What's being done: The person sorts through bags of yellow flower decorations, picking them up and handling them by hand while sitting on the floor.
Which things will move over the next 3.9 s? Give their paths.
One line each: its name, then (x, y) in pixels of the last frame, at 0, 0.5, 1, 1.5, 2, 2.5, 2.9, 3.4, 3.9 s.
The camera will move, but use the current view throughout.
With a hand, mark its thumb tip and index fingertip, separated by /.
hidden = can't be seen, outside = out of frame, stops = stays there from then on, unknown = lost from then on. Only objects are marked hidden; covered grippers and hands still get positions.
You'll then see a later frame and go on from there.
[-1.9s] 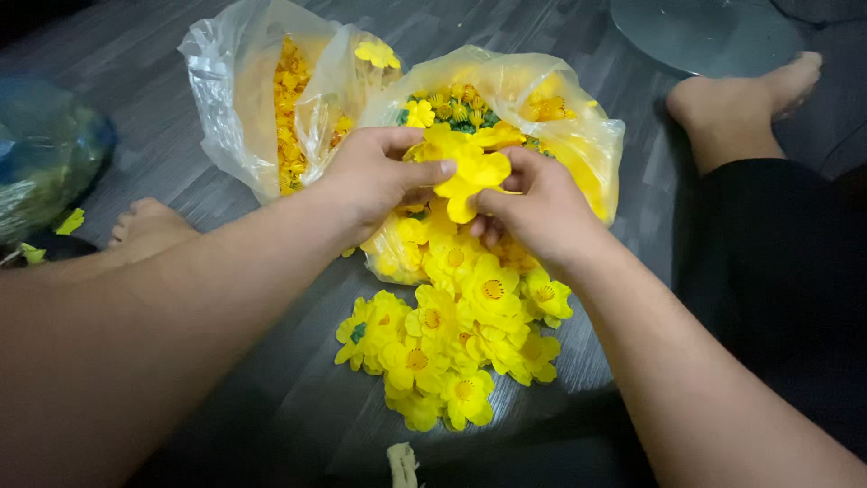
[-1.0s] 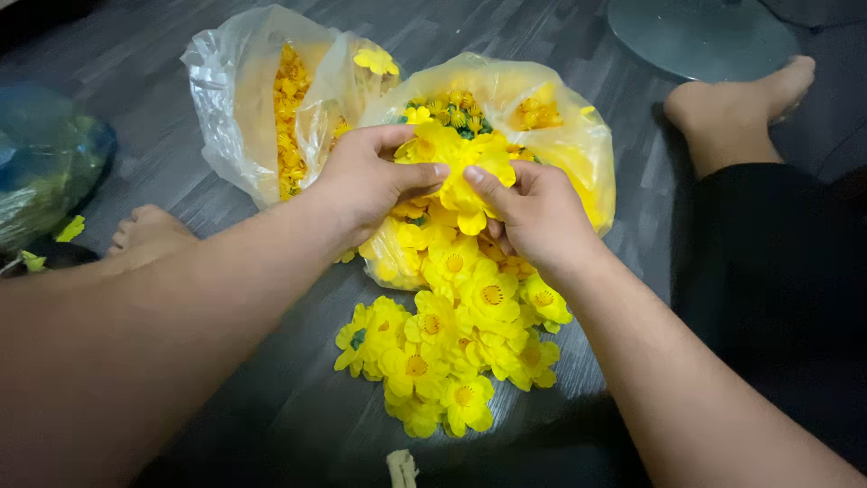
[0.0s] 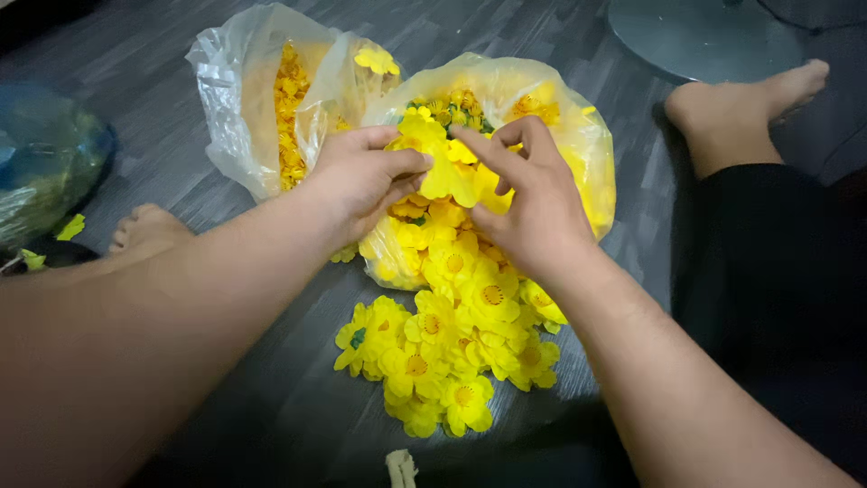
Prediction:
yellow layered fabric flower: (433, 157) (467, 163) (475, 164) (484, 168) (473, 170) (461, 176) (467, 180) (467, 168) (477, 163)
left hand: (429, 163)/(411, 131) (442, 155)/(431, 147) (464, 205)/(463, 165) (466, 210)/(471, 171) (461, 201)/(451, 161) (477, 199)/(471, 151) (486, 191)/(471, 168) (480, 184)/(462, 169) (463, 115)/(466, 151)
right hand: (484, 204)/(461, 131) (506, 183)/(511, 158) (492, 171)/(486, 153) (509, 148)/(503, 151) (486, 166)/(481, 178) (474, 181)/(469, 174) (476, 186)/(470, 165) (472, 181)/(470, 161) (473, 171)/(479, 157)

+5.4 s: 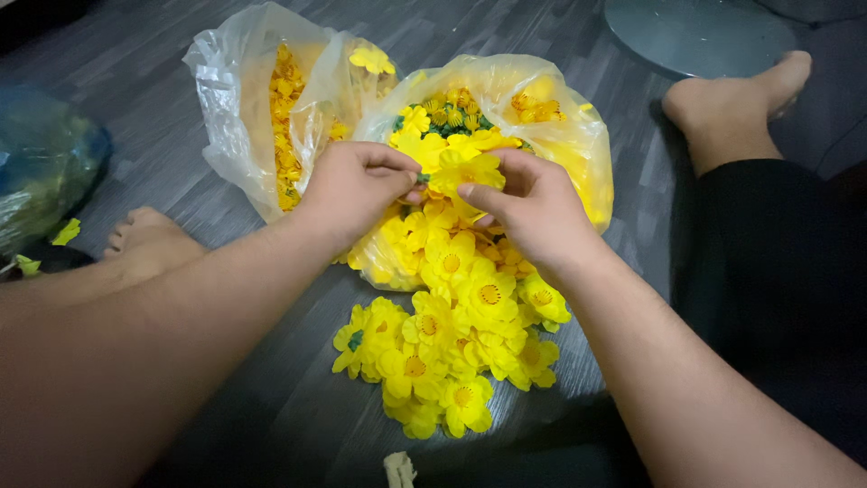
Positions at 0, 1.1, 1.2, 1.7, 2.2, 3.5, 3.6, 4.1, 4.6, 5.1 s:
yellow layered fabric flower: (463, 178) (461, 178) (461, 179) (460, 183) (464, 178) (451, 179) (451, 180) (454, 155) (460, 159) (478, 169)
left hand: (417, 178)/(424, 174) (450, 177)/(448, 163) (454, 180)/(450, 164) (455, 177)/(452, 163) (460, 175)/(460, 160) (443, 151)/(451, 170) (444, 150)/(450, 171) (443, 138)/(449, 155) (447, 141)/(449, 164) (489, 150)/(479, 154)
right hand: (460, 192)/(461, 162) (459, 193)/(459, 170) (462, 195)/(460, 169) (460, 193)/(459, 168) (461, 187)/(469, 169) (467, 173)/(466, 162) (467, 172)/(468, 160) (475, 152)/(469, 150) (464, 171)/(473, 148) (490, 174)/(479, 177)

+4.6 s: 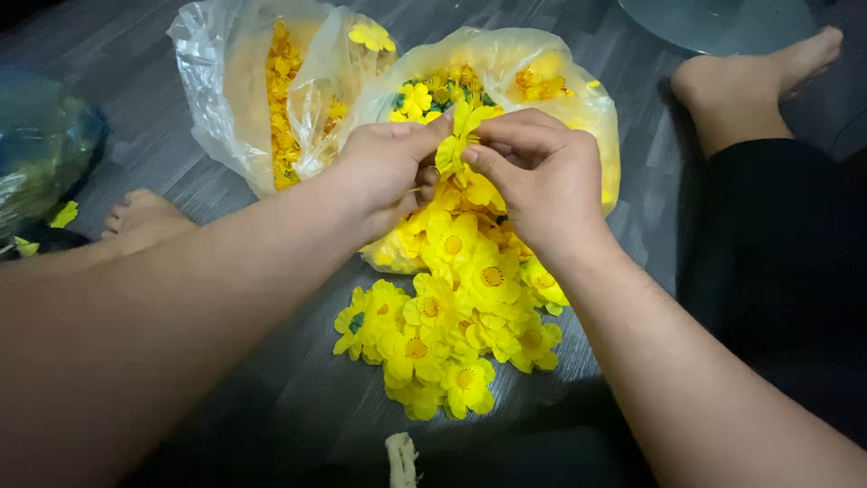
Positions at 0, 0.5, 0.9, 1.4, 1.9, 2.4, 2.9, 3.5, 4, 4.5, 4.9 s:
yellow layered fabric flower: (462, 137) (480, 147) (493, 135) (500, 139) (491, 121) (447, 127) (466, 261) (456, 294) stops
stack of yellow fabric petals: hidden hidden hidden hidden hidden (483, 170) (483, 170) (483, 170) (483, 170) (483, 170) (501, 131)
left hand: (449, 117)/(450, 141) (492, 124)/(482, 130) (491, 105)/(487, 130) (491, 120)/(490, 132) (495, 82)/(428, 129) (473, 125)/(443, 106) (485, 262)/(480, 219) (452, 178)/(446, 180) (367, 191)/(369, 195) (417, 213)/(424, 218) (405, 200)/(434, 161)
right hand: (466, 148)/(476, 123) (492, 152)/(482, 154) (488, 140)/(495, 131) (503, 143)/(504, 139) (502, 125)/(506, 128) (493, 113)/(485, 115) (501, 121)/(493, 130) (494, 126)/(486, 135) (500, 139)/(496, 144) (499, 180)/(496, 193) (524, 196)/(504, 166)

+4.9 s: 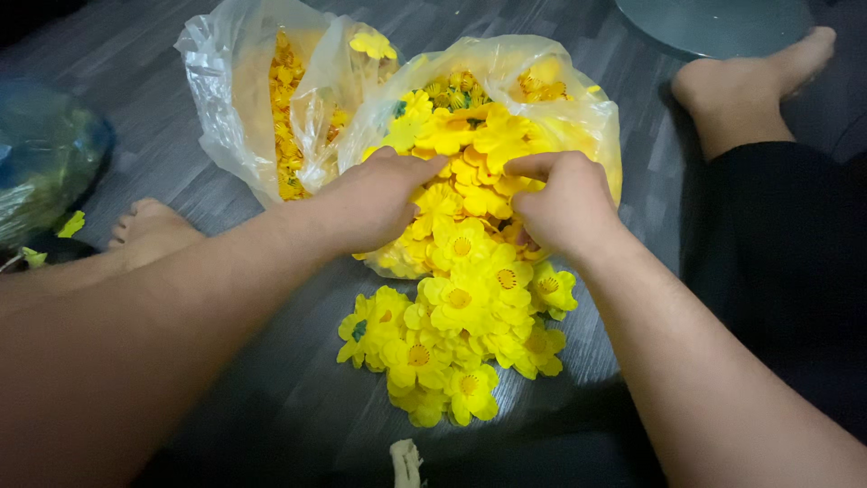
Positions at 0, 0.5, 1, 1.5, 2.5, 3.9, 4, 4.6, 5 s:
yellow fabric petal layer: hidden hidden hidden hidden hidden (473, 199) (475, 190) (480, 164) (461, 163)
left hand: (409, 207)/(437, 168) (400, 212)/(420, 191) (403, 217)/(418, 205) (407, 215)/(415, 210) (421, 189)/(433, 156) (427, 175)/(400, 150) (425, 167)/(413, 161) (470, 172)/(478, 146) (441, 152)/(445, 150)
right hand: (527, 202)/(507, 172) (539, 205)/(515, 174) (524, 211)/(507, 200) (499, 222)/(498, 216) (488, 194)/(485, 149) (495, 202)/(482, 162) (491, 190)/(479, 152) (501, 169)/(492, 137) (494, 165)/(492, 144)

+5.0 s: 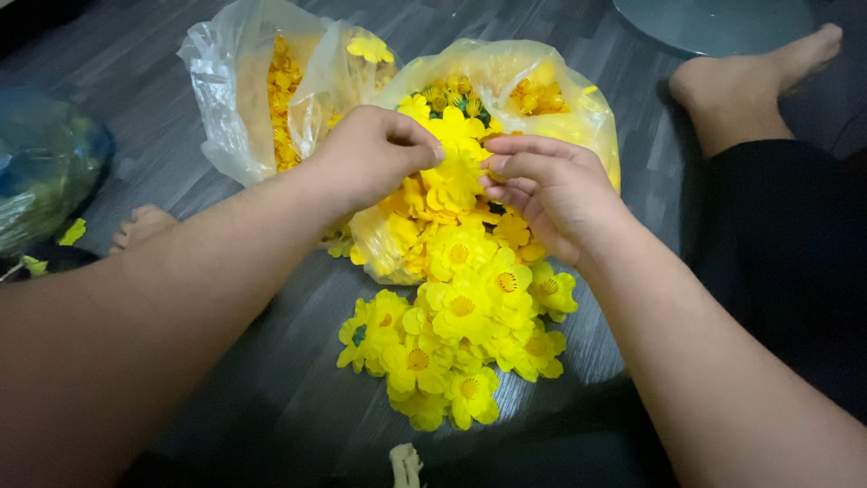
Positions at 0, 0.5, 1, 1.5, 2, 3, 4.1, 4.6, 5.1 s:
yellow fabric petal layer: (458, 165) (435, 154) (411, 133) (403, 139) (395, 117) (404, 137) (430, 154) (457, 176) (452, 181)
left hand: (437, 154)/(441, 152) (416, 143)/(426, 141) (415, 147)/(405, 110) (373, 154)/(418, 121) (373, 139)/(389, 91) (443, 183)/(438, 180) (446, 181)/(445, 169) (455, 166)/(451, 166) (442, 181)/(438, 173)
right hand: (490, 167)/(488, 145) (527, 123)/(527, 120) (525, 156)/(524, 158) (488, 190)/(486, 186) (450, 219)/(476, 204) (444, 189)/(455, 182) (468, 176)/(468, 190) (477, 177)/(473, 184) (473, 180)/(467, 175)

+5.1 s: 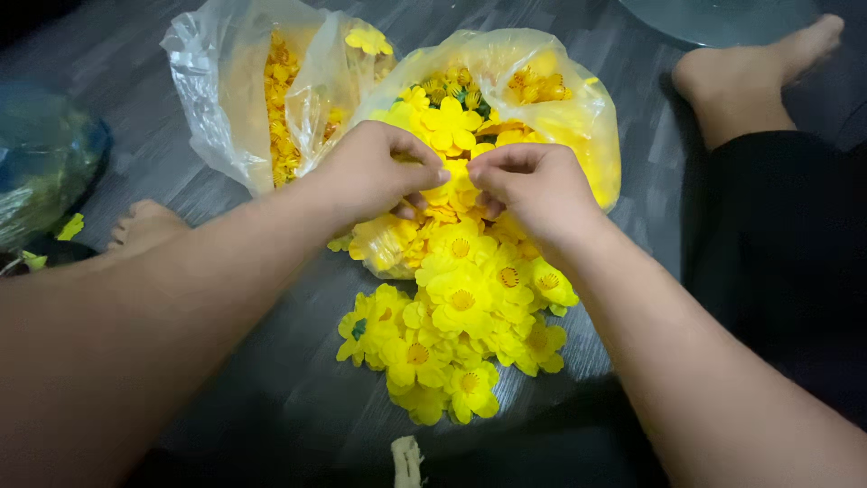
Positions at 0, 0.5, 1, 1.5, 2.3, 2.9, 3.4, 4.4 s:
yellow fabric petal layer: (452, 176) (416, 157) (409, 146) (426, 146) (418, 145) (444, 156) (440, 162) (450, 161)
yellow fabric petal layer: hidden hidden hidden (443, 198) (435, 249) (455, 172) stops
left hand: (443, 176)/(439, 168) (426, 176)/(430, 160) (417, 168)/(429, 153) (439, 166)/(444, 168) (426, 162)/(434, 163) (436, 165)/(435, 171) (433, 178)/(421, 161) (435, 174)/(441, 168)
right hand: (474, 175)/(468, 169) (487, 201)/(473, 183) (474, 214)/(473, 211) (463, 193)/(463, 196) (442, 250)/(439, 236) (501, 145)/(475, 148) (481, 142)/(479, 132) (458, 168)/(467, 154)

